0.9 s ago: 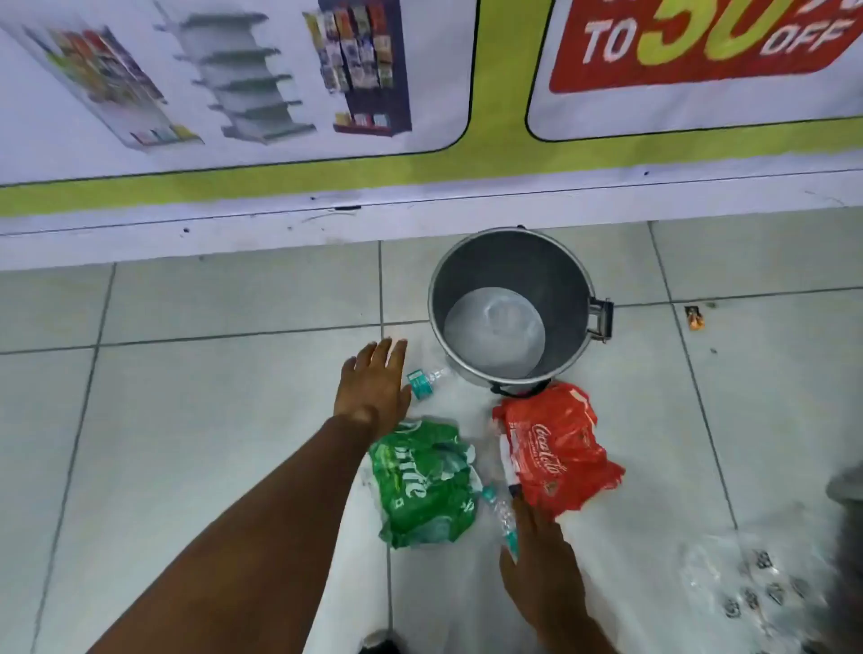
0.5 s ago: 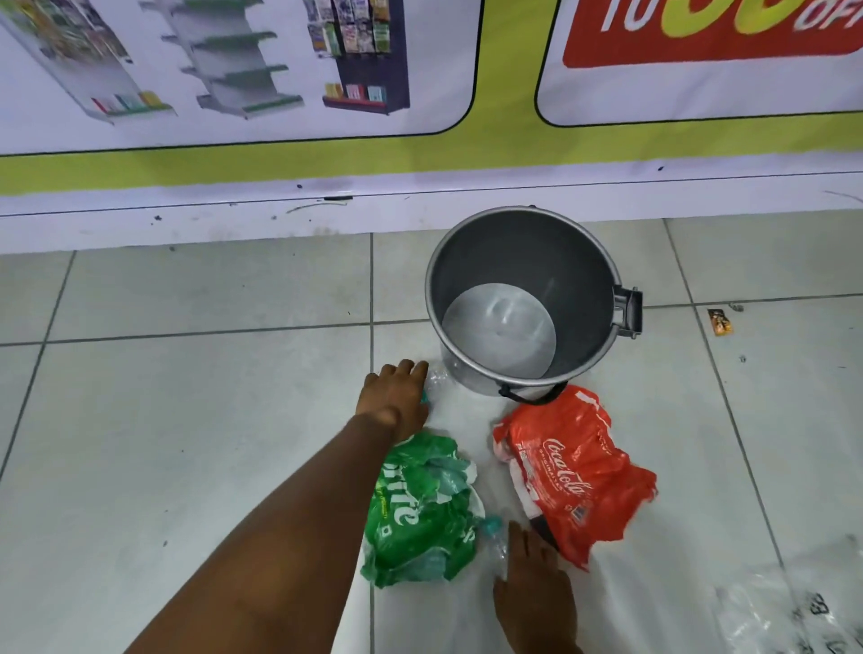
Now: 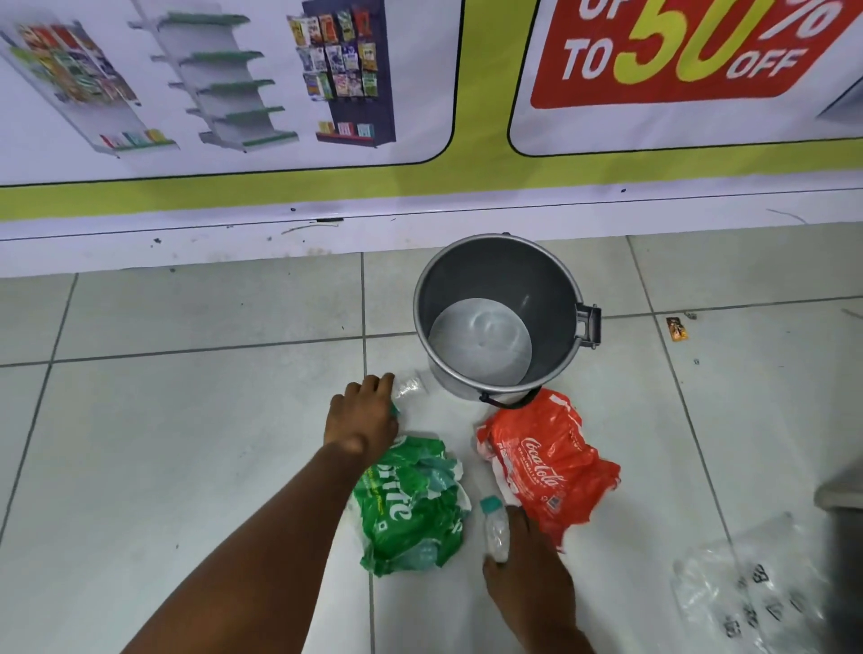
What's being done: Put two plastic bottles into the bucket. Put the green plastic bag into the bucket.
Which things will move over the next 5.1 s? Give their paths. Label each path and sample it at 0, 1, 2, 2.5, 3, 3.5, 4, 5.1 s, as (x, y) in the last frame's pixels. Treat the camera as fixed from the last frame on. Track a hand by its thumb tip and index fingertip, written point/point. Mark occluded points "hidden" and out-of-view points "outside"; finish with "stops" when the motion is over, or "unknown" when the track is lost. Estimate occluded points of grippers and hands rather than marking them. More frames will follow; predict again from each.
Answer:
small clear bottle with teal label: (402, 396) (378, 417) (421, 271) (441, 270) (464, 306) (517, 339) stops
small clear bottle with teal label: (498, 533) (538, 539) (518, 270) (483, 327) stops
red Coca-Cola plastic bag: (546, 463) (546, 463) (546, 463) (546, 463) (546, 463) (546, 463) (546, 463) (522, 456)
left hand: (392, 418)/(388, 382) (388, 444)/(360, 387) (457, 281)/(405, 241) (485, 277)/(429, 235) (507, 313)/(466, 287) (495, 302)/(447, 252) (462, 386)/(434, 306) (417, 562)/(418, 460)
right hand: (483, 558)/(503, 505) (520, 586)/(555, 515) (506, 271)/(540, 238) (582, 245)/(627, 201) (631, 292)/(669, 239) (623, 301)/(659, 245) (580, 404)/(591, 334) (531, 492)/(502, 405)

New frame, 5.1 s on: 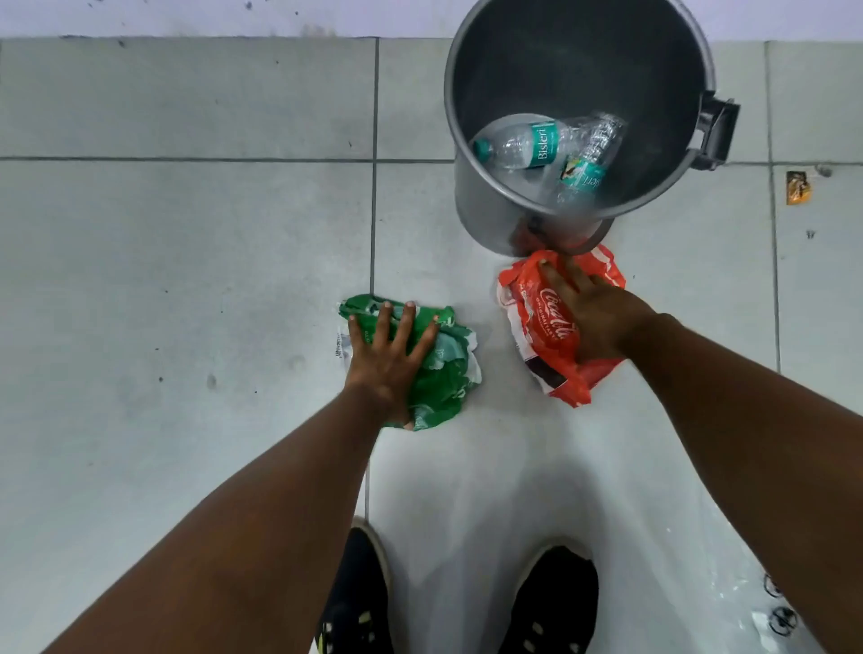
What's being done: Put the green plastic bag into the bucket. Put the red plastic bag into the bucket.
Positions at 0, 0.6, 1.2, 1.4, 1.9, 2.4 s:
green Sprite plastic bag: (413, 361) (427, 303) hidden hidden hidden hidden
red Coca-Cola plastic bag: (560, 324) (591, 360) outside outside outside outside
left hand: (420, 422)/(432, 316) (430, 327)/(405, 268) outside outside outside (340, 143)/outside
right hand: (563, 364)/(545, 259) (610, 359)/(618, 342) outside outside outside (656, 15)/outside

